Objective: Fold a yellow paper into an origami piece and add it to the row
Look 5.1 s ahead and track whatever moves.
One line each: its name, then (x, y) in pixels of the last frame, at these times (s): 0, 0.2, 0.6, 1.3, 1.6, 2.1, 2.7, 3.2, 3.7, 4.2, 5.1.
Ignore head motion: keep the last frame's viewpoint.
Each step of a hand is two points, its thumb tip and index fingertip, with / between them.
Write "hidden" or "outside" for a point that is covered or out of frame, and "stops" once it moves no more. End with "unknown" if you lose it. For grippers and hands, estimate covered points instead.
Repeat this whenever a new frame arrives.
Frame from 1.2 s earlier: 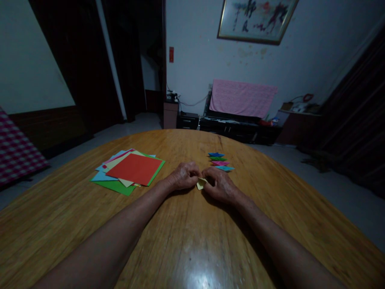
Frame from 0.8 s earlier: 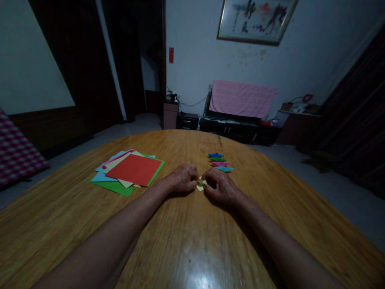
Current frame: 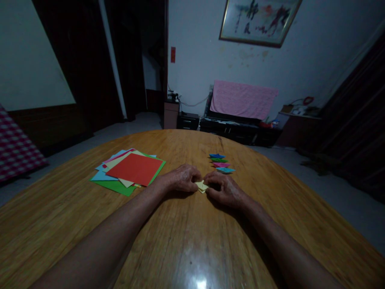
folded yellow paper: (202, 186) (202, 185) (201, 186) (200, 185) (200, 184) (200, 184) (201, 183) (201, 182) (203, 183) (207, 178) (203, 173)
left hand: (196, 187)/(198, 186) (195, 186)/(196, 189) (197, 182)/(196, 186) (193, 180)/(189, 186) (193, 180)/(191, 185) (194, 180)/(193, 184) (195, 178)/(193, 181) (196, 180)/(196, 182) (199, 181)/(198, 185) (204, 180)/(207, 179) (203, 173)/(203, 172)
right hand: (211, 189)/(204, 187) (209, 190)/(205, 191) (207, 182)/(202, 183) (205, 178)/(204, 182) (205, 178)/(204, 181) (206, 177)/(205, 181) (203, 182)/(206, 181) (203, 180)/(202, 177) (203, 178)/(204, 175) (210, 171)/(208, 167) (208, 173)/(208, 170)

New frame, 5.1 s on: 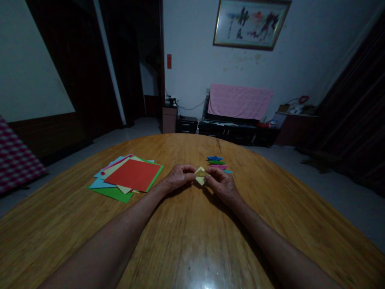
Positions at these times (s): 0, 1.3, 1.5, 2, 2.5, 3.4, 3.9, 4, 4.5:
left hand: (200, 176)/(200, 175) (202, 175)/(200, 175) (202, 175)/(199, 175) (203, 176)/(201, 176) (203, 178)/(203, 166) (204, 178)/(203, 163) (201, 178)/(201, 166) (201, 176)/(202, 169) (198, 176)/(198, 178)

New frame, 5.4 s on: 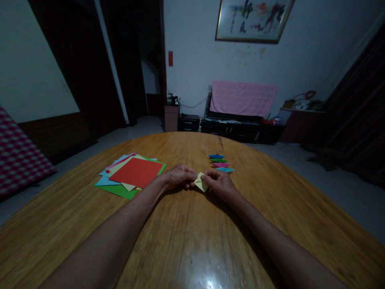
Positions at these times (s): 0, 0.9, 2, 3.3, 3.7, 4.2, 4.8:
right hand: (201, 176)/(203, 180) (200, 175)/(203, 179) (201, 175)/(204, 179) (204, 178)/(203, 177) (207, 175)/(205, 171) (205, 174)/(205, 167) (203, 179)/(200, 172)

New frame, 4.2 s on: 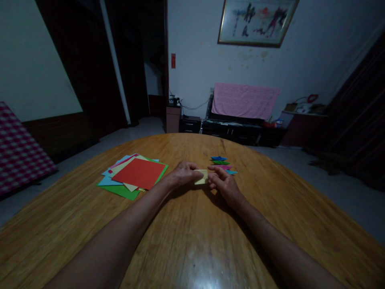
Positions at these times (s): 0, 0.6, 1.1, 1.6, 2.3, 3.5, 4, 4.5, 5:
left hand: (202, 176)/(200, 177) (203, 177)/(203, 177) (203, 175)/(204, 167) (205, 177)/(207, 172) (206, 176)/(209, 171) (206, 176)/(207, 172) (203, 175)/(208, 174) (202, 174)/(205, 175) (200, 173)/(203, 175)

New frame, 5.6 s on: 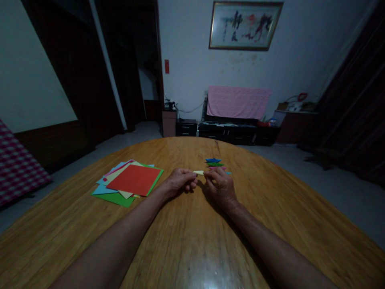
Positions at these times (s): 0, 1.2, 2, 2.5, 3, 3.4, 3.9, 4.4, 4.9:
left hand: (197, 174)/(196, 182) (197, 175)/(194, 177) (199, 173)/(201, 174) (198, 175)/(202, 176) (201, 176)/(202, 176) (196, 175)/(194, 180) stops
right hand: (207, 176)/(202, 176) (201, 177)/(199, 175) (203, 176)/(198, 176) (201, 176)/(198, 180) (201, 176)/(198, 181) (203, 175)/(200, 179) (202, 176)/(199, 181) (199, 178)/(197, 186) (199, 177)/(199, 178)

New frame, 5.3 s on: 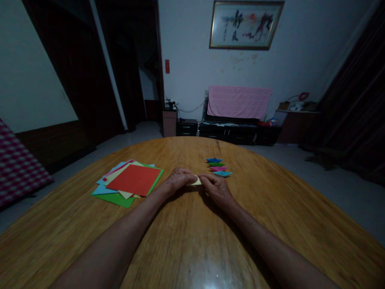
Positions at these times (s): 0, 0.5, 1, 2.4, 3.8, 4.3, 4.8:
left hand: (196, 179)/(192, 184) (196, 176)/(192, 180) (195, 178)/(192, 181) (198, 181)/(195, 184) (195, 186)/(199, 173) (199, 185)/(201, 174) (195, 182)/(197, 173)
right hand: (201, 177)/(197, 180) (199, 177)/(201, 186) stops

